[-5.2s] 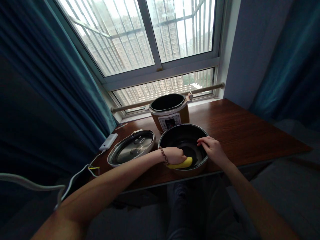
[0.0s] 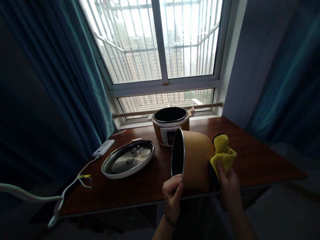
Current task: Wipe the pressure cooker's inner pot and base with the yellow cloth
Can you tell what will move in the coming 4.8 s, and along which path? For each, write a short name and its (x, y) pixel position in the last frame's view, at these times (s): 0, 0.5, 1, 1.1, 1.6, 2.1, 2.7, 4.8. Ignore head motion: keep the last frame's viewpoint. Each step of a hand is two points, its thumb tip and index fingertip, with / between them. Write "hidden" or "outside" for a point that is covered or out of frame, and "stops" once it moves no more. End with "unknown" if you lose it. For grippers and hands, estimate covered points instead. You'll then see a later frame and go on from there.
yellow cloth with black trim: (222, 157) (210, 155) (207, 159) (201, 161) (193, 165) (204, 168) (194, 168) (195, 158)
right hand: (216, 162)/(214, 164) (206, 161)/(205, 161) (206, 165)/(212, 154) (201, 170)/(209, 156) (187, 185)/(185, 169) (203, 184)/(208, 168) (188, 189)/(187, 171) (192, 172)/(188, 156)

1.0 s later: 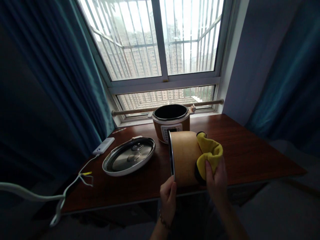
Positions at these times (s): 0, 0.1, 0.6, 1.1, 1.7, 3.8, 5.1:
yellow cloth with black trim: (209, 156) (203, 158) (195, 162) (206, 165) (196, 165) (197, 155) (197, 156)
right hand: (208, 162)/(213, 151) (203, 167)/(211, 153) (189, 182)/(187, 166) (205, 181)/(210, 165) (190, 185)/(190, 168) (195, 169)/(191, 153) (194, 168)/(189, 152)

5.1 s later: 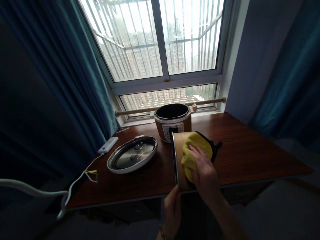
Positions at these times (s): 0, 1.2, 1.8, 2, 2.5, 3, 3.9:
yellow cloth with black trim: (197, 154) (201, 161) (215, 162) (213, 163) (209, 153) (202, 163) (200, 132)
left hand: (179, 196)/(180, 186) (180, 192)/(183, 182) (181, 200)/(184, 187) (182, 202)/(184, 189) (182, 202)/(185, 189) unknown
right hand: (194, 165)/(189, 150) (192, 178)/(193, 159) (217, 165)/(217, 153) (214, 168)/(215, 153) (208, 164)/(207, 148) (200, 180)/(199, 160) (204, 136)/(201, 128)

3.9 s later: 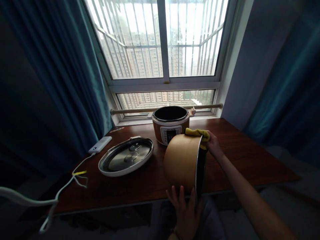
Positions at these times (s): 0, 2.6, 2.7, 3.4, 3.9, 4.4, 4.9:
yellow cloth with black trim: (199, 136) (189, 159) (189, 161) (191, 166) (180, 168) (185, 157) (180, 176)
left hand: (197, 197)/(195, 189) (196, 159)/(198, 146) (195, 161)/(197, 148) (203, 165)/(200, 151) (187, 172)/(188, 160) (197, 153)/(199, 140) (190, 186)/(193, 178)
right hand: (202, 140)/(200, 133) (196, 187)/(194, 186) (197, 190)/(193, 190) (202, 184)/(199, 186) (201, 175)/(197, 179) (202, 176)/(197, 181) (201, 173)/(196, 176)

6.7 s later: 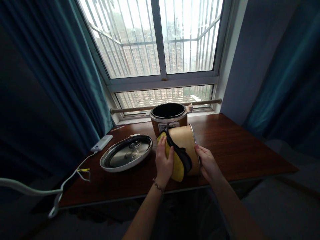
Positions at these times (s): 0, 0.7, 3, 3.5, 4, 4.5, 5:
yellow cloth with black trim: (174, 156) (169, 165) (183, 165) (172, 155) (174, 169) (173, 179) (173, 161)
left hand: (172, 148)/(167, 138) (181, 173)/(175, 160) (192, 178)/(198, 168) (175, 150)/(172, 138) (169, 163)/(161, 152) (169, 175)/(158, 163) (180, 171)/(183, 157)

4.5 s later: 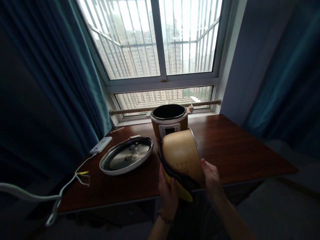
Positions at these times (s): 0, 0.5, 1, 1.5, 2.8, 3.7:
yellow cloth with black trim: (175, 181) (175, 162) (171, 163) (170, 181) (166, 161) (181, 160)
left hand: (171, 177)/(160, 165) (183, 172)/(186, 159) (177, 168)/(177, 156) (158, 166)/(161, 161) (177, 166)/(178, 153) (192, 165)/(192, 152)
right hand: (201, 161)/(192, 161) (190, 142)/(185, 143) (192, 143)/(185, 144) (192, 155)/(188, 151) (194, 146)/(191, 152) (193, 144)/(192, 151)

